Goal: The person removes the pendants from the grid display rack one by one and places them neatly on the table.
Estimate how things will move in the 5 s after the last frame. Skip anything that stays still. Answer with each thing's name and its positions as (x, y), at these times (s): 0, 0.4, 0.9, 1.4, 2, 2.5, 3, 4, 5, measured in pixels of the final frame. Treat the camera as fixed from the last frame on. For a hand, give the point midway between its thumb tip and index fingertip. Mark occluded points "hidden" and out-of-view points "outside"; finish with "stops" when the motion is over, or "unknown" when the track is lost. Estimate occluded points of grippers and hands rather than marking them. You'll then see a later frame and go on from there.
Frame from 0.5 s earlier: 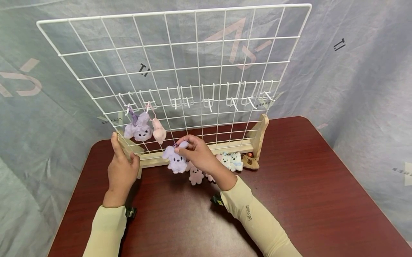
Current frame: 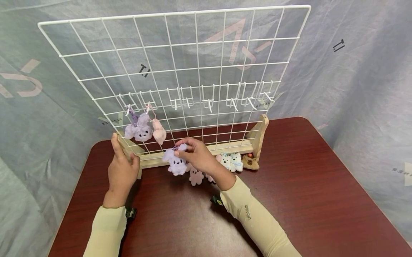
purple plush bunny pendant: (176, 162) (176, 163) (176, 165) (177, 169) (178, 174) (179, 175) stops
right hand: (175, 150) (175, 152) (175, 154) (175, 160) (176, 165) (177, 168) (179, 171) (184, 162) (164, 136)

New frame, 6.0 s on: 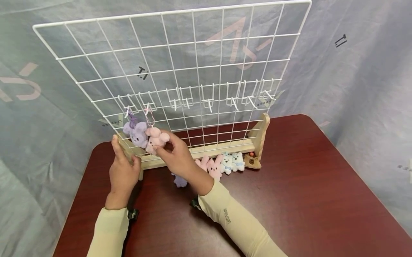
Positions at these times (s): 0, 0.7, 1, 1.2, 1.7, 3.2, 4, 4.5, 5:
pink plush bunny pendant: (155, 140) (151, 147) (148, 146) (148, 145) (154, 149) (166, 151) (167, 153) (170, 156) (172, 159)
right hand: (155, 139) (150, 135) (147, 133) (147, 132) (152, 137) (160, 142) stops

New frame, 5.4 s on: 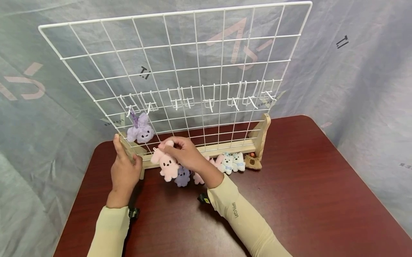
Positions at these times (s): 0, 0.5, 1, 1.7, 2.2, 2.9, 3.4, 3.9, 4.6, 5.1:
pink plush bunny pendant: (167, 163) (162, 168) (162, 169) (163, 172) (165, 175) stops
right hand: (161, 148) (158, 153) (162, 155) (163, 159) (163, 162) (165, 165) (168, 164) (169, 165) (170, 165) (171, 160)

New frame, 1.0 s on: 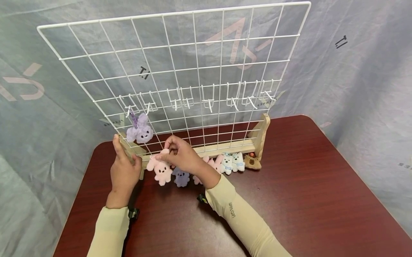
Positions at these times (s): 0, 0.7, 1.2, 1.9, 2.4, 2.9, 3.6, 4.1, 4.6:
pink plush bunny pendant: (162, 169) (162, 172) (164, 176) stops
right hand: (162, 155) (163, 159) (163, 162) (165, 165) (168, 164) (169, 165) (169, 165) (170, 160) (163, 155)

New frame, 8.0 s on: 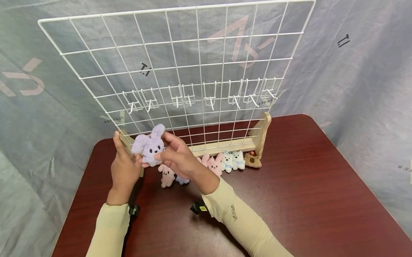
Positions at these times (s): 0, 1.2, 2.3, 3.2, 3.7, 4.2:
purple plush bunny pendant: (151, 148) (151, 152) (152, 152) (153, 156) (150, 161) (151, 167)
right hand: (153, 146) (153, 146) (153, 147) (150, 150) (149, 153) (150, 160)

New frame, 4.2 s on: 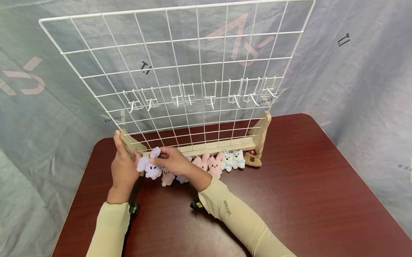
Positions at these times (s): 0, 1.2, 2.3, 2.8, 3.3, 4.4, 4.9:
purple plush bunny pendant: (151, 166) (153, 174) stops
right hand: (150, 160) (157, 166) (157, 163) (156, 163) (155, 160) (155, 165) (162, 164)

